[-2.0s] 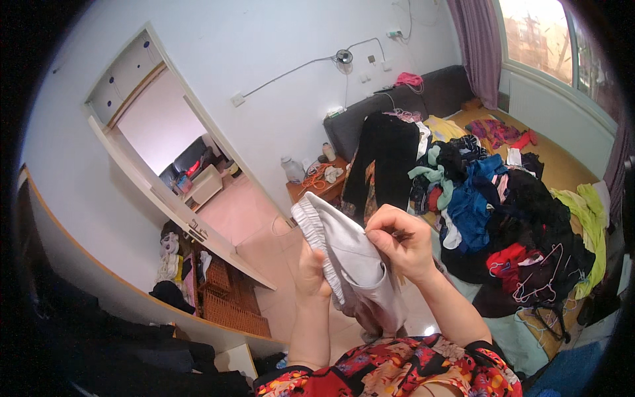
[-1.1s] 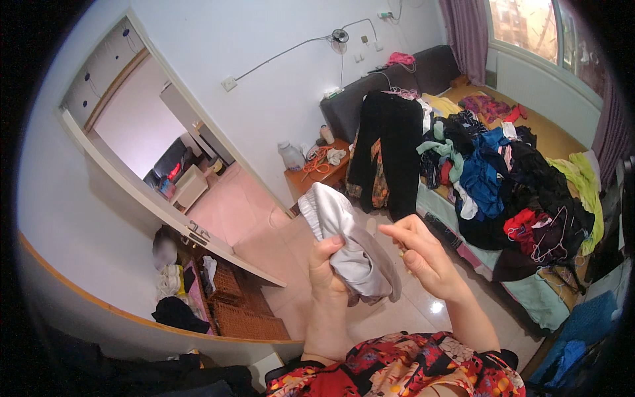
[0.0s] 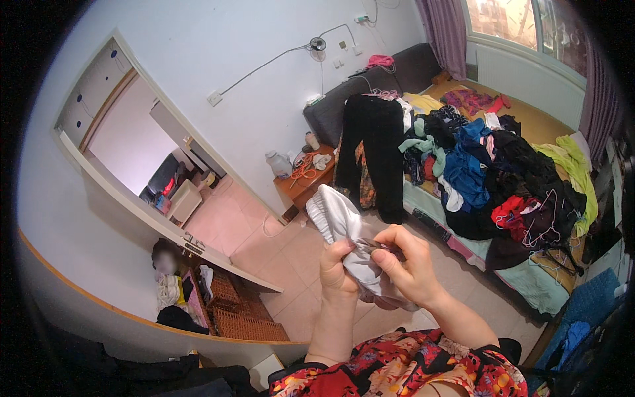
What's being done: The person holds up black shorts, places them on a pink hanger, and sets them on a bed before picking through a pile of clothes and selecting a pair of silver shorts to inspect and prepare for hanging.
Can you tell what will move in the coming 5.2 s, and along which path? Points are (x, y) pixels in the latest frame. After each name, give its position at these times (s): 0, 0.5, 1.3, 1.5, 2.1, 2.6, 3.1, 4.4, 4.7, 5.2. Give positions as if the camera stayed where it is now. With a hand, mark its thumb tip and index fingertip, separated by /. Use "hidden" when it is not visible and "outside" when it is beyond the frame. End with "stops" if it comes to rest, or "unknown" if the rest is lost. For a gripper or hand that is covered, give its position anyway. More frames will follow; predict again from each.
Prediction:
silver satin shorts: (357, 254) (363, 255) (378, 258) (380, 260) (390, 262) (394, 263) (400, 264) (407, 267) stops
small metal thread snips with yellow ribbon: (379, 246) (385, 247) (420, 227) (411, 224) (416, 234) (433, 227) (425, 240) (425, 233) stops
left hand: (349, 244)/(351, 219) (356, 247)/(358, 220) (351, 243)/(347, 216) (355, 242)/(356, 219) (371, 243)/(371, 222) (376, 243)/(378, 221) (389, 247)/(388, 222) (389, 250)/(394, 224) (393, 253)/(399, 223) (393, 255)/(401, 225)
right hand: (375, 255)/(381, 245) (377, 252)/(383, 243) (402, 241)/(405, 236) (408, 232)/(409, 217) (397, 241)/(405, 226) (407, 236)/(418, 218) (400, 231)/(406, 227) (417, 246)/(422, 224) stops

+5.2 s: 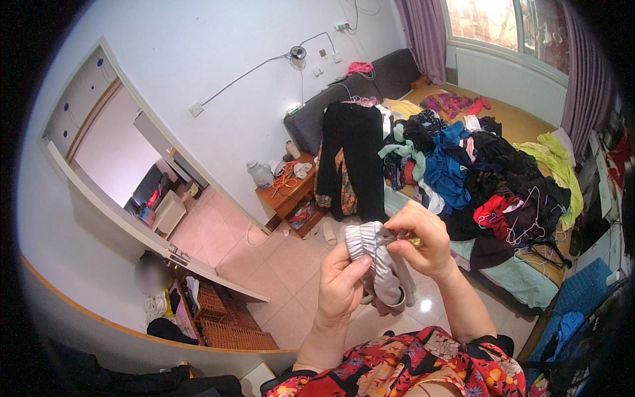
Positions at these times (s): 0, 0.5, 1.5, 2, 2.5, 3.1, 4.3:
silver satin shorts: (382, 266) (380, 269) (379, 254) (361, 232) (371, 207) (386, 209) (356, 231)
small metal thread snips with yellow ribbon: (397, 235) (410, 232) (434, 217) (421, 161) (404, 108) (466, 93) (360, 85)
left hand: (366, 258)/(373, 229) (361, 257)/(365, 229) (337, 237)/(347, 192) (328, 198)/(332, 153) (349, 220)/(344, 182) (243, 180)/(266, 190) (206, 157)/(225, 165)
right hand: (387, 246)/(392, 227) (401, 243)/(406, 226) (410, 227)/(417, 217) (372, 216)/(378, 176) (396, 126)/(386, 126) (473, 103)/(473, 103) (371, 97)/(365, 95)

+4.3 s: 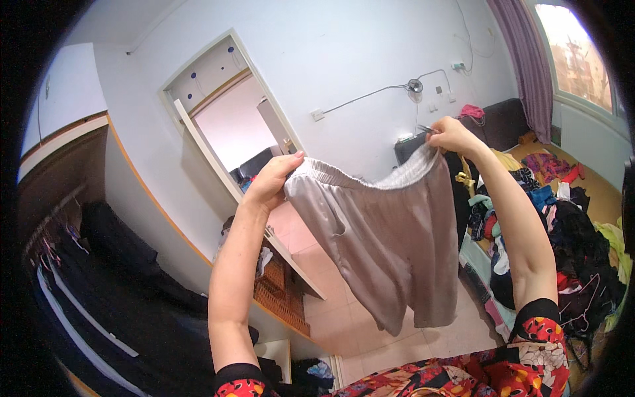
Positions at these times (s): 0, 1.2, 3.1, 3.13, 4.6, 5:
silver satin shorts: (389, 238) (364, 257) (394, 275) (394, 276) (407, 292) (405, 296)
small metal thread snips with yellow ribbon: (429, 130) (431, 130) (436, 186) (437, 191) (420, 245) (410, 249)
left hand: (303, 155)/(313, 163) (276, 214)/(268, 225) (351, 226)/(358, 222) (354, 226)/(361, 222) (384, 235)/(393, 235) (385, 238)/(394, 238)
right hand: (434, 141)/(433, 139) (423, 146)/(430, 146) (421, 200)/(425, 197) (419, 206)/(423, 203) (423, 251)/(420, 235) (409, 257)/(416, 241)

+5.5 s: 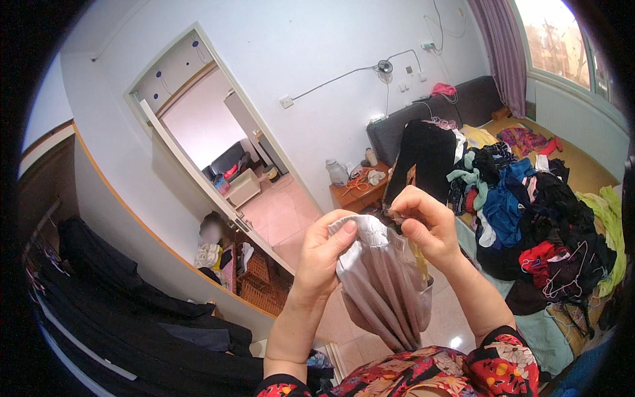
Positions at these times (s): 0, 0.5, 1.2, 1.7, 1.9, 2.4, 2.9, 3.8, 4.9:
silver satin shorts: (384, 280) (389, 280) (389, 279) (393, 276) (391, 272) (395, 271) (388, 278) (386, 280) (391, 276)
small metal thread snips with yellow ribbon: (399, 217) (419, 238) (402, 234) (423, 225) (456, 202) (412, 224) (398, 231) (415, 217) (429, 239)
left hand: (352, 223)/(364, 220) (356, 218)/(364, 216) (365, 221)/(371, 219) (374, 216)/(381, 218) (368, 211)/(375, 213) (369, 209)/(378, 210) (367, 218)/(375, 217) (362, 223)/(371, 220) (362, 210)/(370, 207)
right hand: (396, 230)/(399, 215) (388, 244)/(398, 235) (389, 242)/(396, 224) (398, 231)/(403, 230) (431, 218)/(431, 226) (409, 231)/(416, 212) (395, 243)/(405, 220) (411, 226)/(418, 212) (401, 251)/(407, 238)

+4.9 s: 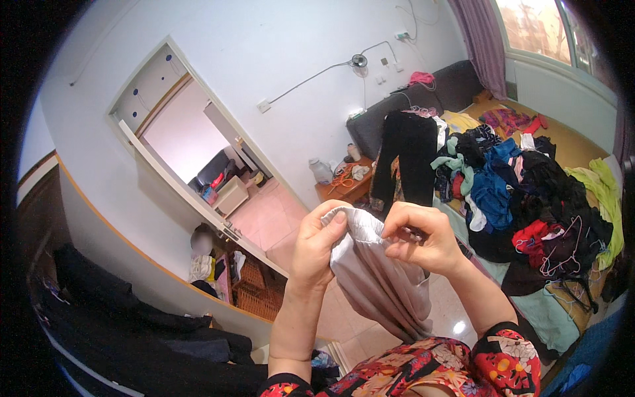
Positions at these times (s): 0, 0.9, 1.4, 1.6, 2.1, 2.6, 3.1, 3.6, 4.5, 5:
silver satin shorts: (379, 276) (383, 269) (388, 271) (389, 272) (388, 273) (390, 277) (385, 277) (382, 274) (388, 268) (390, 265)
small metal thread snips with yellow ribbon: (415, 235) (408, 226) (413, 231) (414, 228) (403, 234) (394, 241) (397, 231) (388, 234) (392, 225) (408, 203)
left hand: (343, 212)/(352, 209) (346, 208)/(356, 207) (354, 214)/(362, 212) (354, 215)/(364, 214) (349, 214)/(360, 215) (352, 218)/(364, 216) (354, 216)/(364, 215) (360, 213)/(368, 214) (365, 206)/(373, 208) (371, 202)/(379, 202)
right hand: (387, 250)/(392, 236) (399, 239)/(401, 224) (400, 242)/(398, 236) (399, 242)/(398, 240) (405, 239)/(401, 231) (395, 249)/(397, 236) (399, 241)/(408, 223) (390, 243)/(403, 224) (392, 235)/(406, 217) (406, 212)/(394, 184)

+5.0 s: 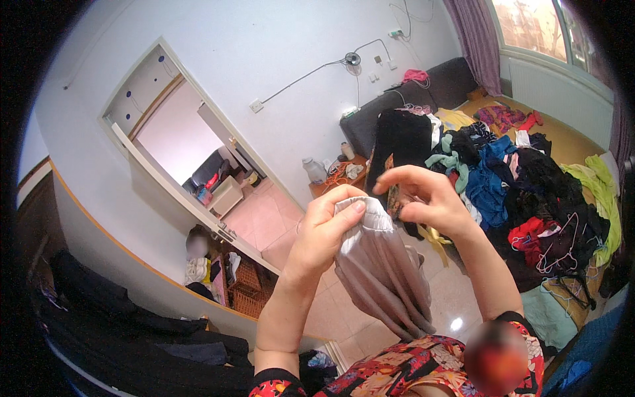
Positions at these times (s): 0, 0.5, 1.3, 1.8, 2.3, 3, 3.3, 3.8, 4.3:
silver satin shorts: (382, 268) (369, 244) (370, 226) (364, 227) (350, 256) (357, 267) (359, 264) (361, 271) (360, 272)
small metal thread snips with yellow ribbon: (400, 205) (414, 157) (443, 100) (427, 115) (370, 208) (380, 192) (382, 210) (368, 226) (376, 219)
left hand: (362, 204)/(371, 204) (303, 199)/(299, 200) (273, 222)/(274, 218) (271, 206)/(292, 188) (299, 206)/(323, 189) (295, 222)/(320, 204) (288, 221)/(317, 203) (297, 225)/(323, 209) (300, 226)/(325, 210)
right hand: (397, 214)/(386, 186) (411, 180)/(416, 181) (429, 110)/(445, 116) (411, 138)/(429, 142) (364, 229)/(362, 196) (375, 191)/(370, 192) (380, 222)/(376, 211) (370, 240)/(367, 222) (377, 232)/(380, 213)

